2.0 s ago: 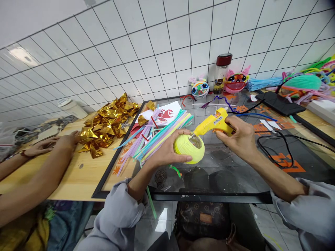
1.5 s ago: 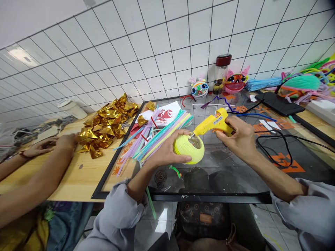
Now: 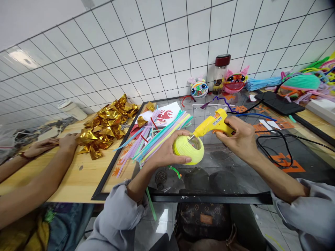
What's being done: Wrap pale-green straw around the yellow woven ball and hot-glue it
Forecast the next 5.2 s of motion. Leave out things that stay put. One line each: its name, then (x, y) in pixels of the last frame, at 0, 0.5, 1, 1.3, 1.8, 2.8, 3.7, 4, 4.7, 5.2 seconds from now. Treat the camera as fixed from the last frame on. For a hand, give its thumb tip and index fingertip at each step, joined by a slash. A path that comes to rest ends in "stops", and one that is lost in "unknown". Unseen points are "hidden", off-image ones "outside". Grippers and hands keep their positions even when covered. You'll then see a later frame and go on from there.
yellow hot glue gun: (215, 123) (215, 123) (215, 123) (221, 116) (226, 121) (225, 123) (229, 111) (222, 114) (219, 123) (223, 123)
right hand: (216, 129)/(222, 130) (215, 129)/(223, 131) (217, 130)/(223, 131) (220, 126)/(226, 127) (225, 126)/(231, 126) (224, 126)/(232, 126) (226, 118)/(230, 116) (222, 124)/(225, 119) (219, 123)/(216, 119) (202, 142)/(191, 141)

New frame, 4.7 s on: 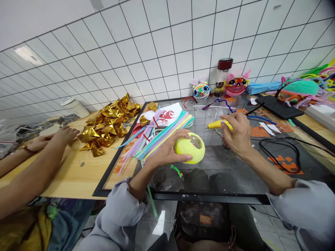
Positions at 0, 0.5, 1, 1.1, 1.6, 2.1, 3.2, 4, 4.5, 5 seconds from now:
right hand: (221, 124)/(218, 121) (203, 142)/(193, 141) (201, 143)/(192, 143) (200, 144)/(192, 143) (201, 144)/(193, 144) (202, 141)/(196, 141) (201, 130)/(189, 135) (200, 135)/(189, 138) (199, 137)/(188, 139) (197, 142)/(188, 141)

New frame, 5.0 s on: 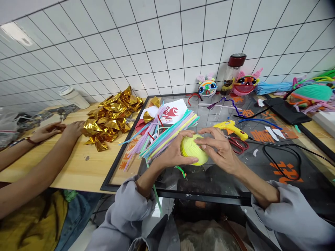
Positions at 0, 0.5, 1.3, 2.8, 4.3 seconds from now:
left hand: (198, 163)/(193, 138) (198, 162)/(197, 141) (198, 163)/(197, 142) (199, 163)/(197, 140) (197, 169)/(198, 149)
right hand: (202, 145)/(194, 144) (205, 144)/(196, 144) (206, 144)/(195, 145) (206, 144)/(197, 146) (209, 141)/(196, 140)

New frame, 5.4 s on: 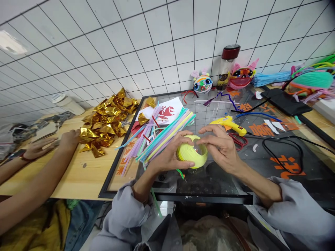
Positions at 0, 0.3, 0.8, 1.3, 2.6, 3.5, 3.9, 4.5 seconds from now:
yellow woven ball: (192, 152) (192, 152) (192, 152) (192, 150) (190, 146) stops
pale-green straw: hidden hidden hidden hidden (235, 64) (193, 139) (217, 144) (245, 151)
left hand: (195, 166)/(193, 147) (195, 167)/(193, 146) (196, 166)/(194, 145) (195, 164)/(193, 143) (191, 155)/(187, 137) stops
right hand: (206, 141)/(194, 145) (205, 144)/(193, 148) (204, 147)/(193, 150) (199, 115)/(195, 117) (282, 65)/(267, 61) (226, 172)/(221, 174) unknown

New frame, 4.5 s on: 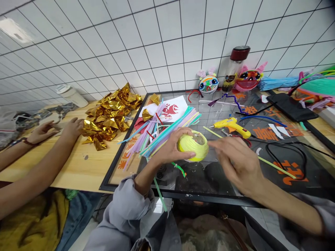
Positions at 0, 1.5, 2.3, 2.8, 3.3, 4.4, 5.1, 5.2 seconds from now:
pale-green straw: (260, 158) (260, 158) (260, 158) (249, 154) (233, 163) stops
left hand: (196, 156)/(192, 137) (195, 157)/(190, 138) (193, 152)/(192, 137) (193, 154)/(191, 138) (195, 157)/(191, 137) (197, 159)/(196, 132) stops
right hand: (219, 151)/(204, 148) (202, 142)/(191, 139) (206, 138)/(197, 133) (219, 139)/(217, 140) (227, 124)/(230, 125) (227, 127)/(233, 127) (228, 127)/(231, 129) (229, 127)/(231, 129)

